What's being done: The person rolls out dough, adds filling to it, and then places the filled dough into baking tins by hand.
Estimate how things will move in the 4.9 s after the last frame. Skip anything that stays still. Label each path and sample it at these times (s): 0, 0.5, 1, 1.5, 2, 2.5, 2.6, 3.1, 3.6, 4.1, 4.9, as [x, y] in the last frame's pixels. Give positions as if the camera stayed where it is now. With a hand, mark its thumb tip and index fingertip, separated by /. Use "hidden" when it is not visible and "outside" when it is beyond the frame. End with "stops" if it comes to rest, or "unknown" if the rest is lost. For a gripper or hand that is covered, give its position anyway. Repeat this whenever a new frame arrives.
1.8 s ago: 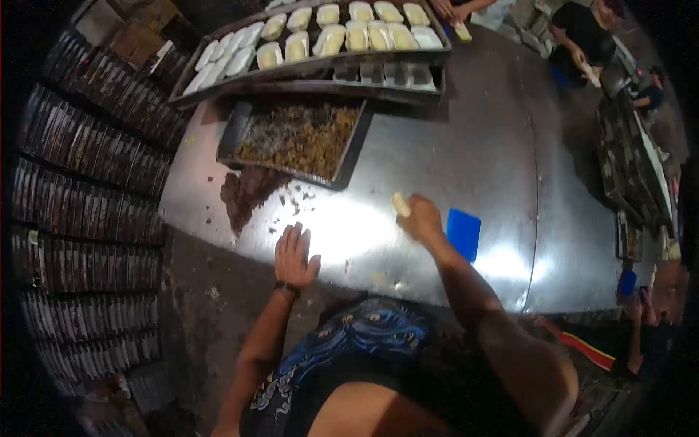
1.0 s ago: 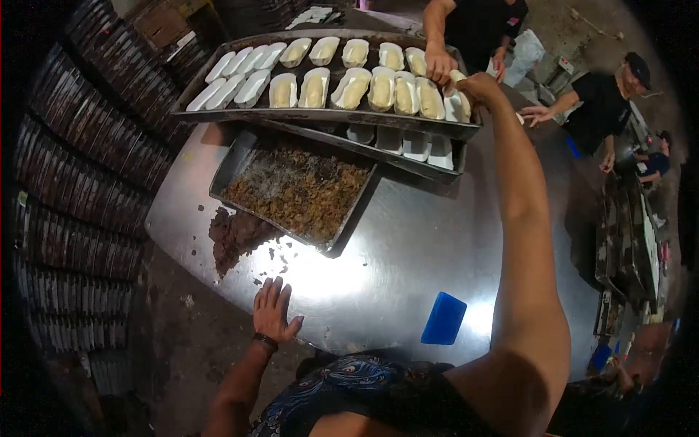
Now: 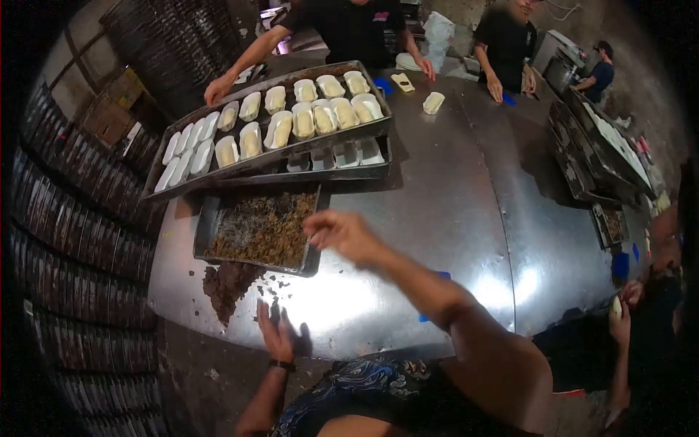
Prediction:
left hand: [283, 320]/[265, 302] [243, 319]/[237, 267] [181, 286]/[190, 270] [241, 303]/[247, 286] [211, 308]/[208, 294] [167, 295]/[163, 284] [171, 302]/[167, 289] [176, 304]/[173, 294] [177, 304]/[174, 295] [175, 304]/[171, 292] [175, 303]/[169, 289]
right hand: [311, 238]/[306, 226] [241, 259]/[239, 231] [230, 243]/[240, 230] [338, 274]/[346, 267] [283, 307]/[288, 296] [170, 260]/[176, 254] [166, 260]/[173, 254] [172, 197]/[171, 183] [194, 176]/[209, 166] [180, 155]/[187, 147] [191, 139]/[198, 135]

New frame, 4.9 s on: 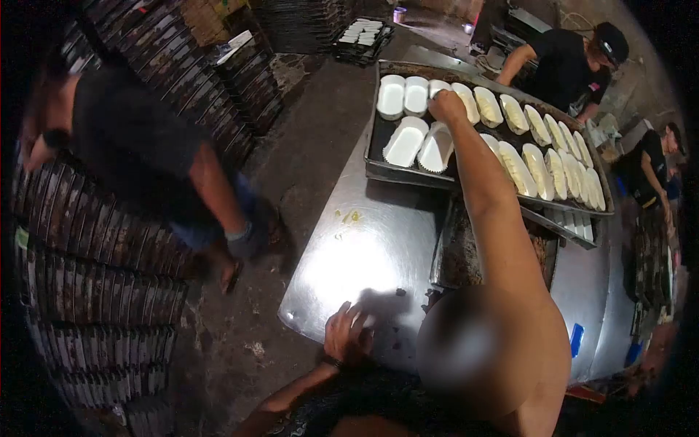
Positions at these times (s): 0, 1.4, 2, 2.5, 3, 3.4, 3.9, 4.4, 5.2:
blue plastic dough scraper: [576, 340] [576, 340] [576, 340] [576, 340] [576, 340] [565, 327] [531, 341] [523, 345] [550, 377]
left hand: [367, 333]/[365, 314] [389, 341]/[373, 326] [385, 348]/[373, 321] [391, 357]/[386, 307] [439, 330]/[422, 293] [416, 312]/[395, 291] [385, 322]/[368, 304] [396, 337]/[392, 314] [397, 341]/[395, 316]
right hand: [431, 102]/[437, 101] [568, 332]/[580, 329] [538, 319]/[550, 314] [514, 344]/[529, 343] [555, 331]/[574, 334] [559, 331]/[575, 329] [530, 344]/[556, 330] [524, 347]/[548, 340] [552, 380]/[568, 373]

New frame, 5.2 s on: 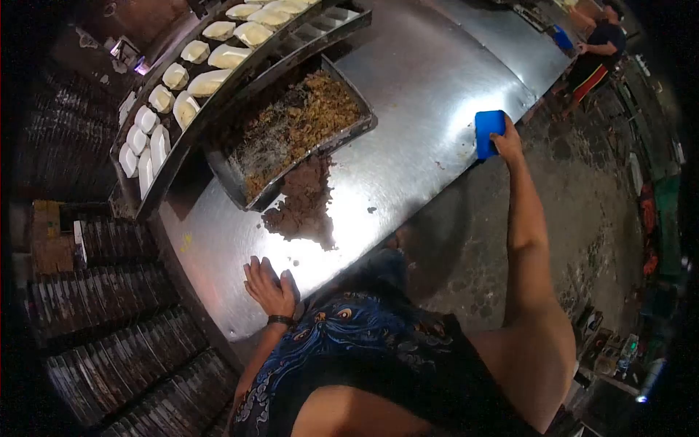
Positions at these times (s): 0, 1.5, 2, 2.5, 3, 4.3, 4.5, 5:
blue plastic dough scraper: [489, 133] [367, 187] [287, 181] [295, 186] [285, 184] [301, 261] [304, 282] [328, 220]
left hand: [285, 273]/[264, 261] [348, 315]/[334, 319] [390, 346]/[394, 351] [338, 331]/[349, 333] [405, 296]/[400, 301] [384, 347]/[395, 344] [372, 348]/[380, 343] [381, 327]/[383, 332]
right hand: [493, 133]/[501, 112] [376, 185]/[359, 152] [295, 174]/[248, 181] [286, 148]/[267, 125] [293, 186]/[276, 175] [282, 242]/[283, 254] [289, 267]/[290, 277] [341, 204]/[320, 204]

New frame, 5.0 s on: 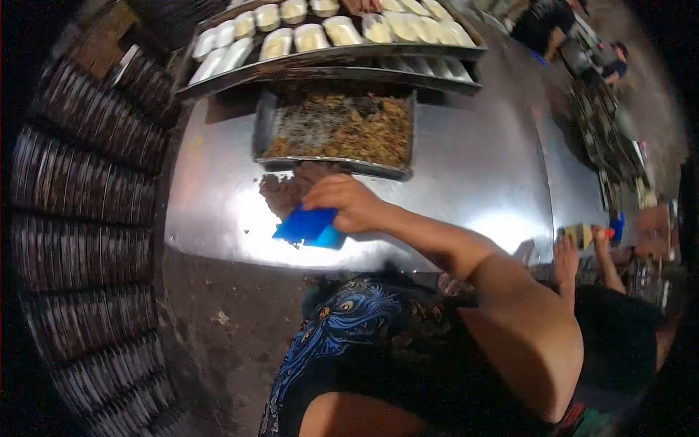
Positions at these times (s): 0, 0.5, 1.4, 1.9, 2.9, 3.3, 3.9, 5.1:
blue plastic dough scraper: [306, 225] [409, 218] [323, 227] [225, 224] [266, 210] [455, 208] [357, 210] [314, 174]
left hand: [286, 331]/[285, 336] [205, 230]/[193, 219] [269, 206]/[254, 175] [192, 230]/[182, 210] [202, 229]/[187, 207] [223, 233]/[205, 218] [241, 231]/[219, 221] [246, 244]/[226, 220]
right hand: [326, 221]/[310, 208] [406, 219]/[418, 209] [322, 236]/[347, 225] [231, 234]/[237, 220] [275, 230]/[282, 212] [456, 214]/[465, 201] [363, 215]/[372, 197] [339, 190]/[333, 172]

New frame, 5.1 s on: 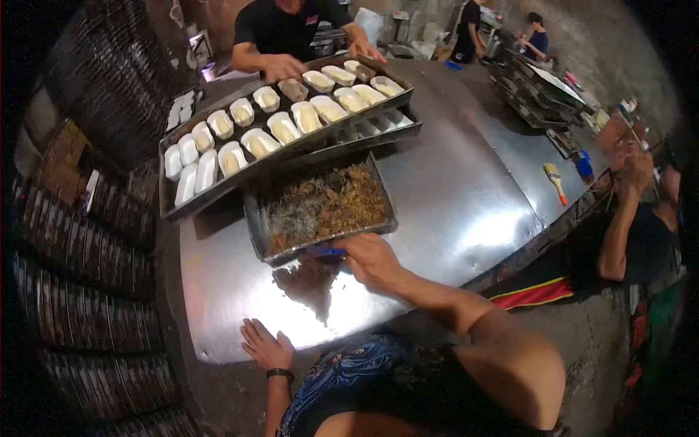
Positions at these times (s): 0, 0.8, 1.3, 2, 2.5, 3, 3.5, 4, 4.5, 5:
blue plastic dough scraper: [327, 252] [317, 248] [319, 243] [348, 221] [341, 251] [291, 275] [293, 275] [283, 274] stops
right hand: [351, 258]/[341, 246] [325, 265]/[329, 254] [327, 262]/[332, 257] [379, 232]/[375, 209] [330, 236]/[321, 224] [290, 278]/[263, 268] [304, 281]/[286, 253] [435, 246]/[433, 224] [433, 237]/[434, 219] [434, 235]/[434, 217]

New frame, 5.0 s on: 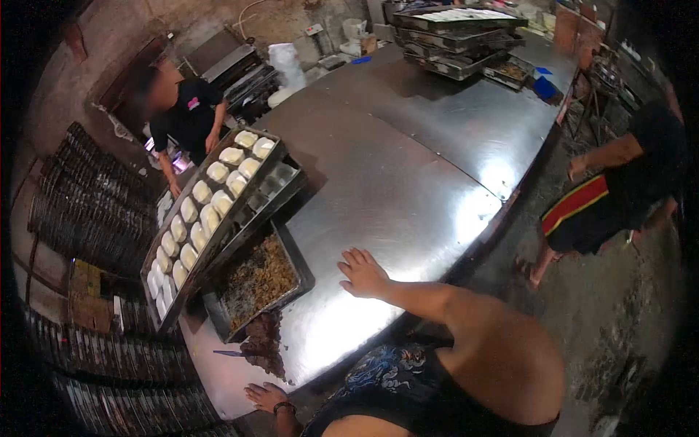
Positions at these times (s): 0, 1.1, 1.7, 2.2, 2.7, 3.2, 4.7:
left hand: [264, 385]/[249, 386] outside [501, 431]/[507, 422] outside outside outside [574, 407]/[568, 406]
right hand: [344, 283]/[342, 262] [331, 337]/[333, 332] [384, 435]/[382, 434] outside outside outside unknown

